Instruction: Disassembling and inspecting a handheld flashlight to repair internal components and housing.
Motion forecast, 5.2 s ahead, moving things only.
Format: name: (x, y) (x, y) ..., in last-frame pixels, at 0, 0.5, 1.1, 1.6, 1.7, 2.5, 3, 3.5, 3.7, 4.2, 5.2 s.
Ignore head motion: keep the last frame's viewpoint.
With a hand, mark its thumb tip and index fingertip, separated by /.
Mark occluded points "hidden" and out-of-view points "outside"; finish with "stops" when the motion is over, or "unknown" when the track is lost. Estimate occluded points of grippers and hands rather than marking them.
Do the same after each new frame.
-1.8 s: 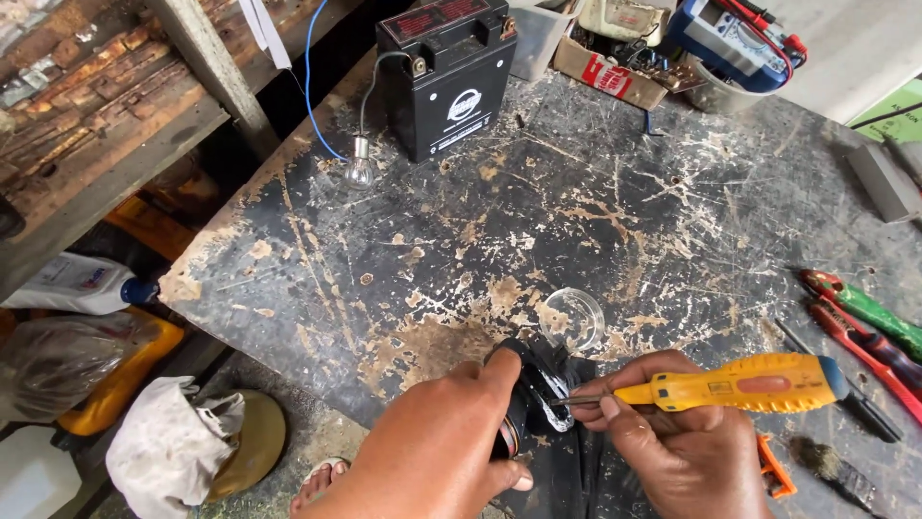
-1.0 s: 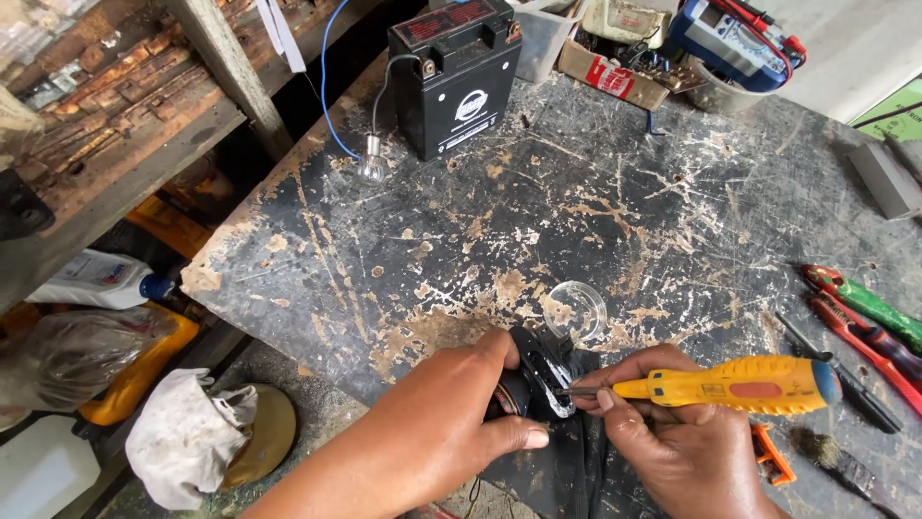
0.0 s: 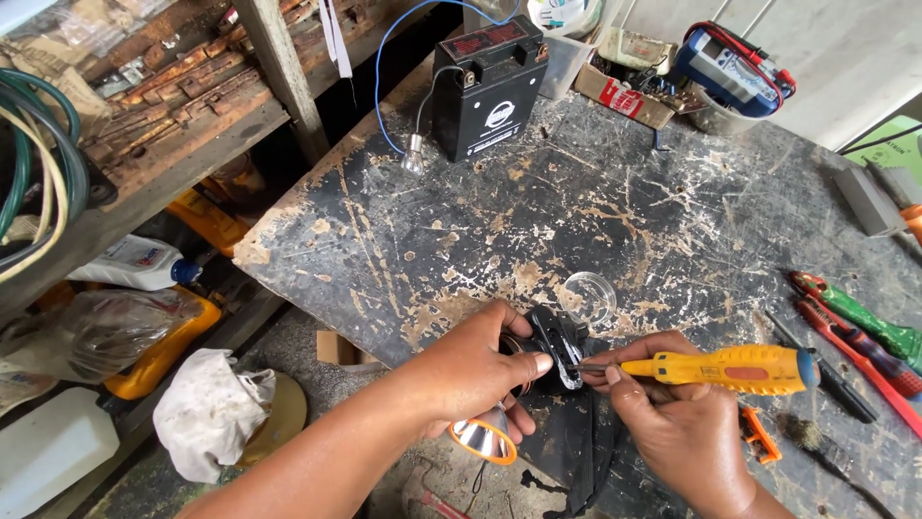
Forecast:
yellow screwdriver with blue cap: (716, 371) (714, 377) (770, 413) (696, 349) (663, 360) (692, 443) (654, 412) (566, 361) (561, 355) (596, 354) (742, 391)
black headlamp flashlight with wired orange reflector: (540, 355) (544, 349) (554, 360) (559, 366) (564, 376) (600, 414) (601, 449) (501, 407) (506, 399) (526, 373) (620, 414)
left hand: (544, 361)/(530, 342) (544, 361)/(531, 338) (535, 381)/(543, 321) (536, 406)/(577, 312) (535, 419)/(582, 327) (581, 473)/(609, 341) (670, 518)/(653, 372) (537, 443)/(522, 308) (539, 412)/(513, 303) (505, 412)/(543, 272) (603, 469)/(653, 308)
right hand: (613, 372)/(615, 363) (609, 374)/(612, 363) (654, 387)/(656, 377) (640, 393)/(647, 324) (617, 414)/(617, 339) (647, 449)/(632, 403) (557, 425)/(555, 370) (539, 391)/(509, 367) (534, 389)/(507, 367) (558, 383)/(540, 353) (660, 423)/(657, 394)

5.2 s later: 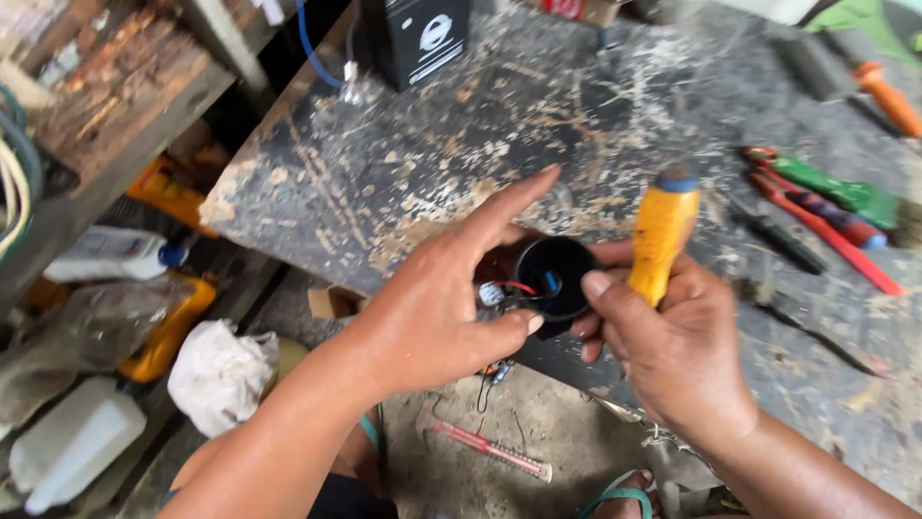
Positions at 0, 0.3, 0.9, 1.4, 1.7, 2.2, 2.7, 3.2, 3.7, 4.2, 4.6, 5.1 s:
yellow screwdriver with blue cap: (661, 239) (716, 299) (654, 312) (607, 297) (580, 294) (573, 288) (562, 290) (568, 297) (704, 425) (617, 426) (633, 414) (637, 421)
black headlamp flashlight with wired orange reflector: (550, 277) (612, 319) (593, 321) (532, 274) (521, 309) (510, 314) (489, 312) (483, 316) (467, 305) (484, 316) (474, 325) (478, 331)
left hand: (531, 319)/(557, 165) (587, 358)/(632, 213) (569, 365)/(676, 277) (542, 376)/(619, 266) (525, 303)/(524, 267) (506, 313)/(503, 271) (485, 288)/(484, 252) (459, 276)/(450, 279) (445, 253)/(419, 258) (469, 266)/(440, 271) (459, 264)/(436, 270) (470, 271)/(446, 281)
right hand: (593, 282)/(591, 261) (648, 330)/(650, 307) (600, 342)/(608, 309) (557, 323)/(553, 305) (542, 315)/(533, 280) (542, 318)/(526, 291) (527, 320)/(517, 290) (533, 323)/(518, 294) (613, 395)/(615, 354) (563, 403)/(555, 367) (573, 399)/(557, 360) (579, 405)/(561, 365)

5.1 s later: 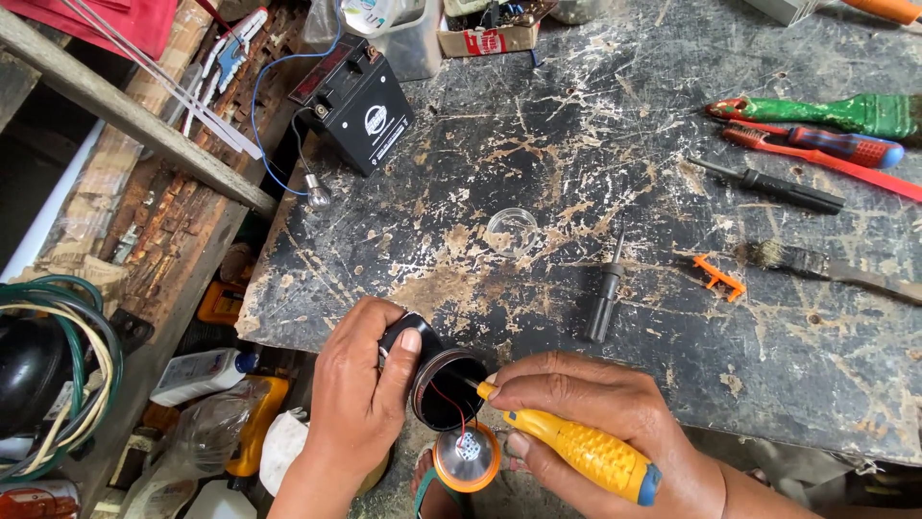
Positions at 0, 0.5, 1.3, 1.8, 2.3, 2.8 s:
yellow screwdriver with blue cap: (573, 443) (699, 436) (596, 424) (553, 383) (570, 377) (568, 354)
black headlamp flashlight with wired orange reflector: (439, 381) (448, 363) (435, 359) (456, 385) (472, 367) (470, 378)
left hand: (407, 330)/(407, 340) (428, 351)/(418, 316) (414, 349)/(426, 307) (422, 377)/(457, 340) (441, 369)/(452, 305) (475, 385)/(475, 318)
right hand: (513, 439)/(488, 403) (602, 421)/(589, 379) (532, 411)/(524, 376) (507, 397)/(495, 358) (505, 393)/(524, 364) (517, 372)/(532, 339)

